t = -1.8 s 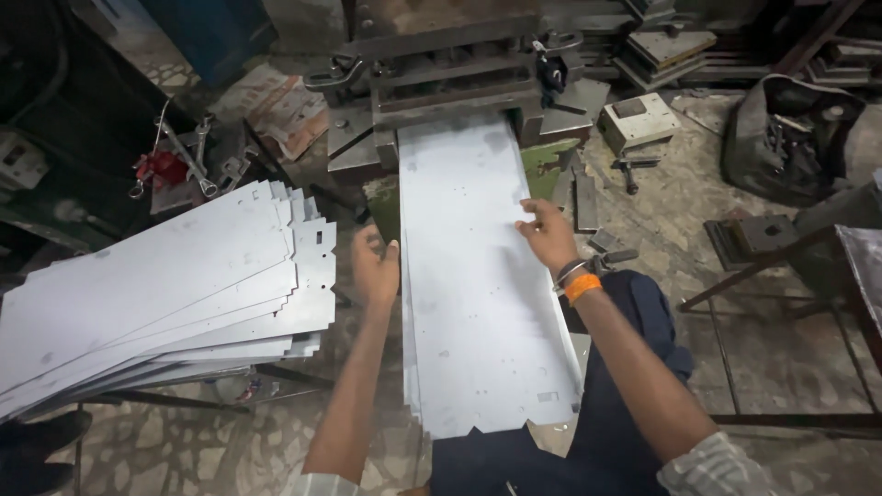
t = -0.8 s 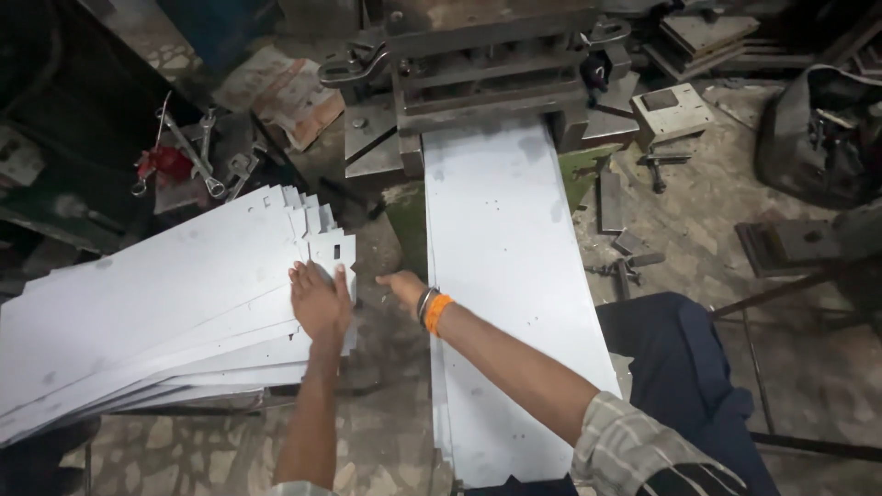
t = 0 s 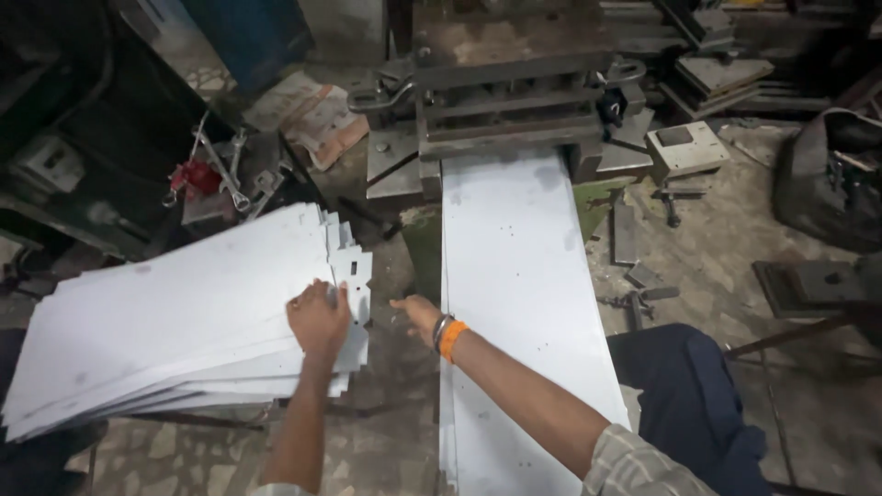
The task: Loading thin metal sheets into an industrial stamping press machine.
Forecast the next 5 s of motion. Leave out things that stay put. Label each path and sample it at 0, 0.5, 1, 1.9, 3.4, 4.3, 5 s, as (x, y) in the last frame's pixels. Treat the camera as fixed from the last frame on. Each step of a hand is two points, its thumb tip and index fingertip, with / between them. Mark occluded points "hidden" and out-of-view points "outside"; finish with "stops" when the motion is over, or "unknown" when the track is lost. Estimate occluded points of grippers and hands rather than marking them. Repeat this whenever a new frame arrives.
perforated metal sheet: (176, 309) (183, 312) (274, 300) (544, 371) (577, 194) stops
left hand: (346, 284)/(330, 287) (357, 292)/(311, 278) (324, 339)/(308, 363) (477, 427)/(468, 396) (490, 171)/(489, 175) (495, 162)/(494, 167) (496, 164)/(497, 168)
right hand: (392, 300)/(411, 301) (398, 302)/(402, 305) (404, 281)/(408, 276) (600, 347)/(580, 314) (617, 163)/(619, 155) (617, 154)/(616, 143) (630, 164)/(625, 155)

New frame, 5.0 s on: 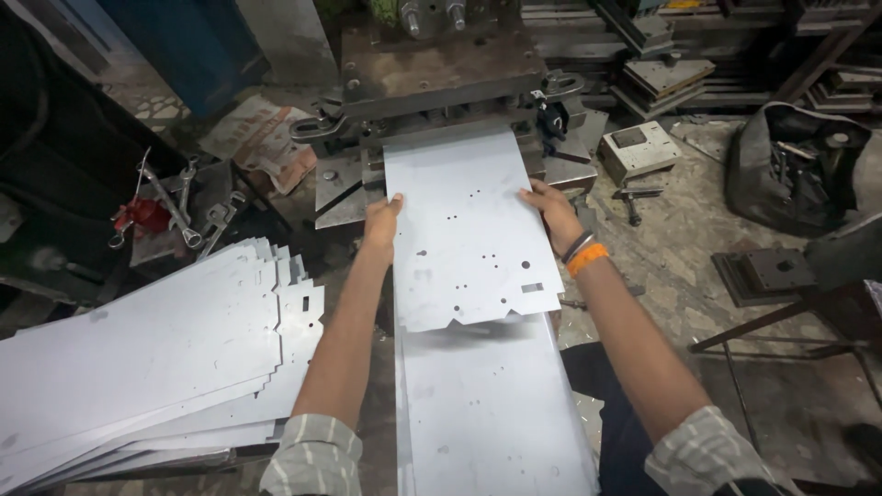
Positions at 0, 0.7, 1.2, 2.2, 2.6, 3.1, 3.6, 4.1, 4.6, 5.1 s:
perforated metal sheet: (466, 223) (464, 225) (475, 230) (482, 476) (525, 342) stops
perforated metal sheet: (138, 351) (138, 351) (138, 351) (138, 351) (138, 351) (113, 379) (188, 343) (291, 345) (448, 327) (479, 297)
left hand: (400, 195)/(403, 197) (397, 195)/(399, 199) (402, 195)/(401, 199) (425, 325)/(409, 308) (327, 320)/(318, 310) (256, 338)/(221, 335) (174, 405)/(138, 437) (244, 397)/(221, 392) (398, 403)/(390, 374) (431, 341)/(432, 322)
right hand: (520, 191)/(521, 180) (518, 201)/(521, 188) (519, 202)/(530, 182) (512, 297)/(515, 278) (477, 288)/(478, 261) (322, 373)/(317, 359) (319, 343)/(318, 338) (412, 321)/(402, 313) (513, 337)/(504, 307) (555, 312)/(551, 285)

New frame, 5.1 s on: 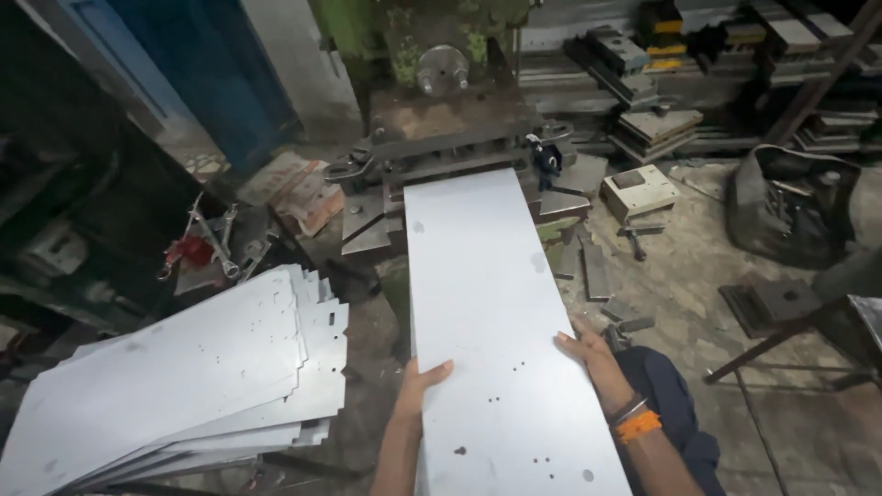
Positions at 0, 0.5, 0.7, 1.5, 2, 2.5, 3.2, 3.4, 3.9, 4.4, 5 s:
perforated metal sheet: (493, 338) (488, 324) (489, 321) (490, 254) (489, 254) (492, 253) (488, 253) (488, 253) (490, 259) (497, 326) (503, 373)
left hand: (446, 370)/(448, 355) (433, 369)/(440, 358) (434, 368)/(440, 357) (431, 234)/(432, 236) (432, 232)/(431, 237) (433, 235)/(432, 241) (429, 234)/(427, 244) (430, 234)/(425, 243) (433, 237)/(429, 245) (426, 312)/(428, 305) (451, 342)/(437, 333)
right hand: (562, 341)/(558, 318) (561, 354)/(548, 346) (561, 351)/(546, 334) (529, 222)/(531, 211) (529, 221)/(531, 210) (532, 220)/(533, 209) (529, 223)/(531, 213) (530, 223)/(532, 214) (530, 226)/(541, 215) (561, 299)/(557, 293) (530, 325)/(538, 314)

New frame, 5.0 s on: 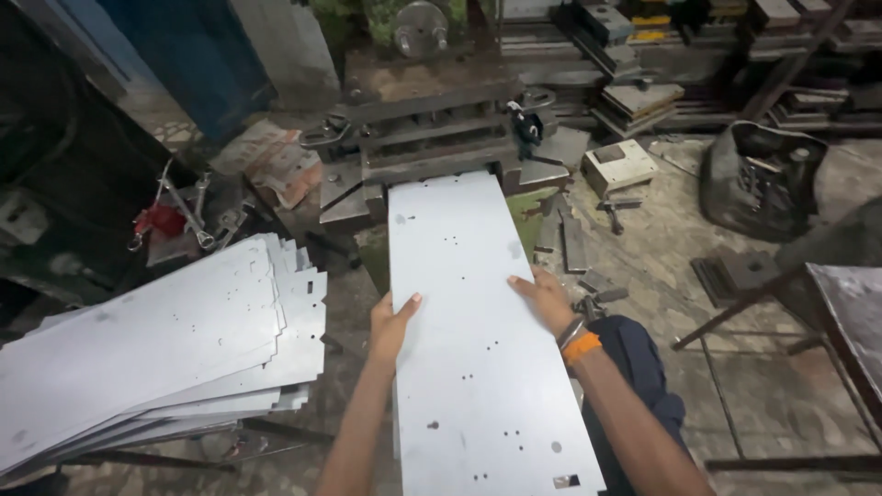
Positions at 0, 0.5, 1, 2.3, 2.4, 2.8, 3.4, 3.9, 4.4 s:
perforated metal sheet: (474, 328) (465, 313) (476, 291) stops
perforated metal sheet: (141, 333) (141, 333) (141, 333) (282, 302) (294, 303) (390, 322) (481, 278) (474, 232) (471, 209)
left hand: (423, 299)/(409, 290) (414, 287)/(406, 295) (260, 276)/(258, 268) (259, 339)/(227, 353) (267, 335)/(233, 346) (341, 357)/(323, 332) (424, 277)/(411, 258) (408, 197)/(408, 202) (423, 179)/(416, 182)
right hand: (503, 282)/(512, 272) (497, 266)/(523, 254) (371, 302)/(367, 283) (402, 301)/(403, 298) (456, 276)/(434, 304) (510, 299)/(476, 315) (549, 272)/(551, 267) (528, 214)/(534, 203) (516, 172)/(519, 164)

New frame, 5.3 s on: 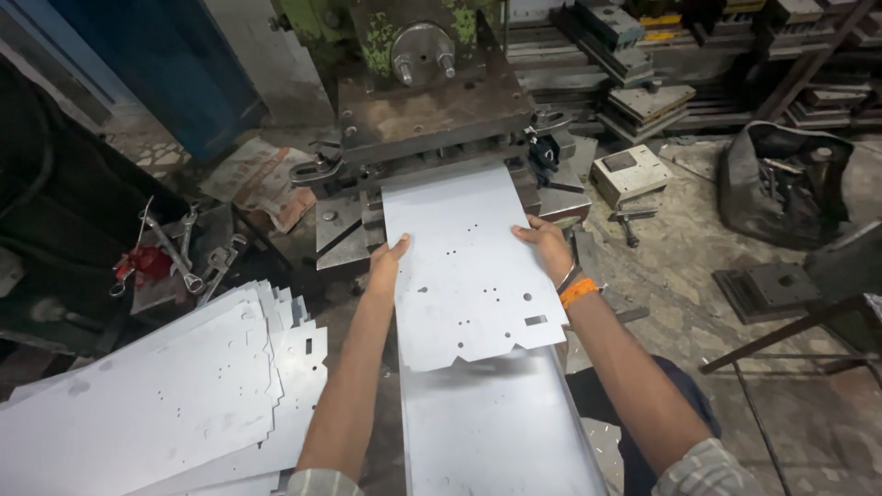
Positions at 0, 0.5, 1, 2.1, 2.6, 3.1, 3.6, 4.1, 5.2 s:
perforated metal sheet: (466, 258) (463, 256) (464, 262) (485, 382) (482, 387) (500, 420) stops
perforated metal sheet: (135, 397) (135, 397) (135, 397) (135, 397) (135, 397) (135, 397) (125, 449) (208, 395) (482, 367)
left hand: (409, 237)/(405, 238) (407, 236)/(400, 239) (404, 240)/(400, 239) (422, 366)/(409, 348) (428, 390)/(412, 378) (281, 399)/(281, 387) (282, 415)/(250, 405) (204, 462)/outside (420, 378)/(410, 345)
right hand: (503, 227)/(509, 214) (501, 230)/(508, 215) (507, 230)/(520, 214) (523, 331)/(528, 318) (529, 363)/(543, 330) (364, 427)/(350, 404) (345, 404)/(347, 371) (314, 357)/(321, 342) (561, 399)/(543, 382)

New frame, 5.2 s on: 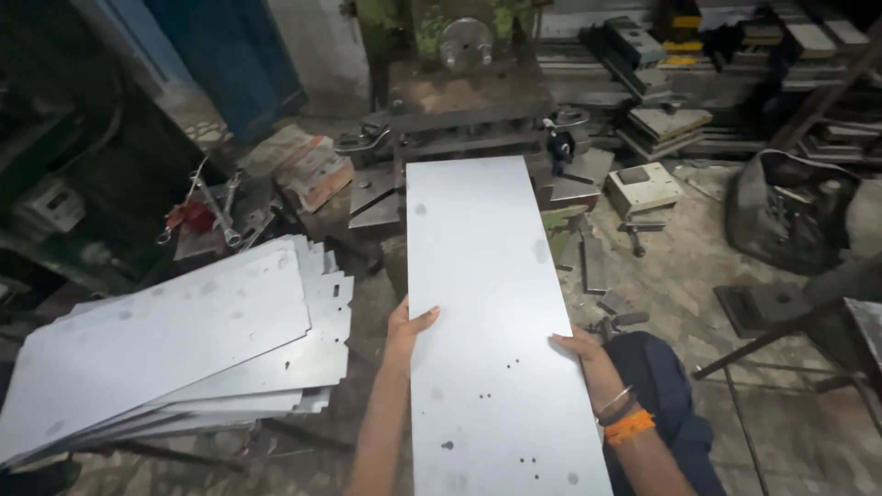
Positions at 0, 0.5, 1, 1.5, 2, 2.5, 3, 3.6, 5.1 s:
perforated metal sheet: (488, 331) (499, 258) (491, 212) (489, 211) (491, 216) (489, 218) (487, 224) (499, 339) (500, 330)
left hand: (435, 316)/(428, 290) (423, 236)/(423, 234) (431, 205)/(429, 208) (433, 202)/(430, 204) (434, 201)/(431, 204) (435, 201)/(430, 205) (436, 200)/(432, 199) (440, 336)/(444, 325) (343, 312)/(308, 301)
right hand: (560, 343)/(545, 330) (552, 281)/(557, 270) (527, 201)/(530, 190) (527, 201)/(529, 189) (532, 201)/(535, 191) (527, 201)/(532, 190) (529, 202)/(540, 190) (552, 304)/(548, 298) (388, 328)/(388, 312)

